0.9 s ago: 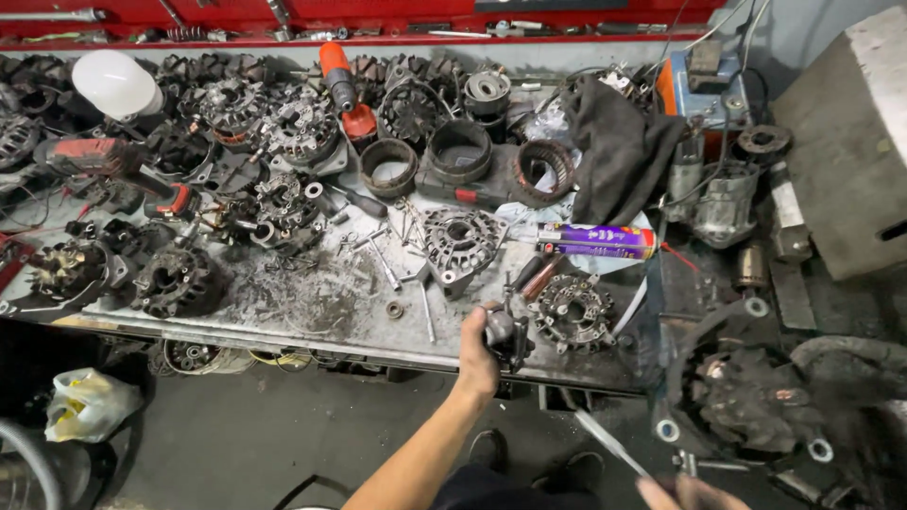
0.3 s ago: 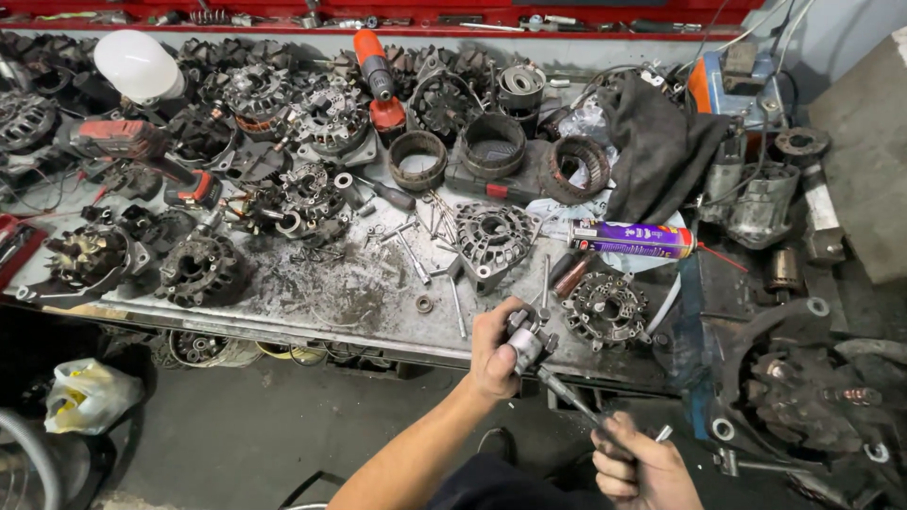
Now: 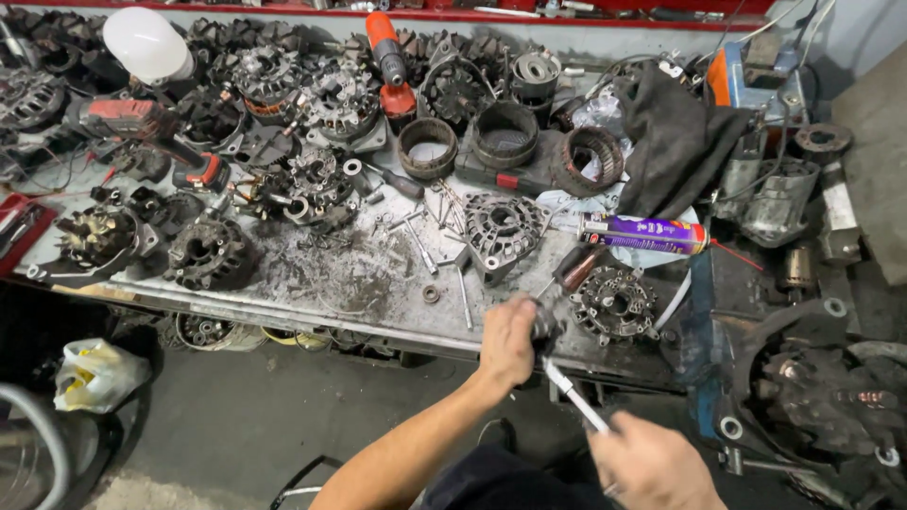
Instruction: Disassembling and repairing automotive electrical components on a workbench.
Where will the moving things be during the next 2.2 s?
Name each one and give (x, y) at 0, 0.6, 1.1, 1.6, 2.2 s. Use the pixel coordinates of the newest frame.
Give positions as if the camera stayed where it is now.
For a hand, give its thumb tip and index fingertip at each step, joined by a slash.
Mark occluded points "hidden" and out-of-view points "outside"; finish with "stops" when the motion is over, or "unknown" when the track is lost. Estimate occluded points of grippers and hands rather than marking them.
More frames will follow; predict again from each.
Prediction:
metal bearing puller: (541, 324) (516, 334) (510, 376) (497, 416) (486, 377)
T-handle socket wrench: (587, 411) (606, 409) (586, 424) (584, 433) (562, 418)
left hand: (531, 307)/(541, 330) (492, 321)/(510, 296) (485, 395)/(530, 348) (474, 455)/(526, 384) (463, 407)/(513, 357)
right hand: (607, 452)/(599, 448) (607, 424)/(629, 455) (604, 442)/(621, 451) (601, 443)/(614, 456) (575, 432)/(589, 448)

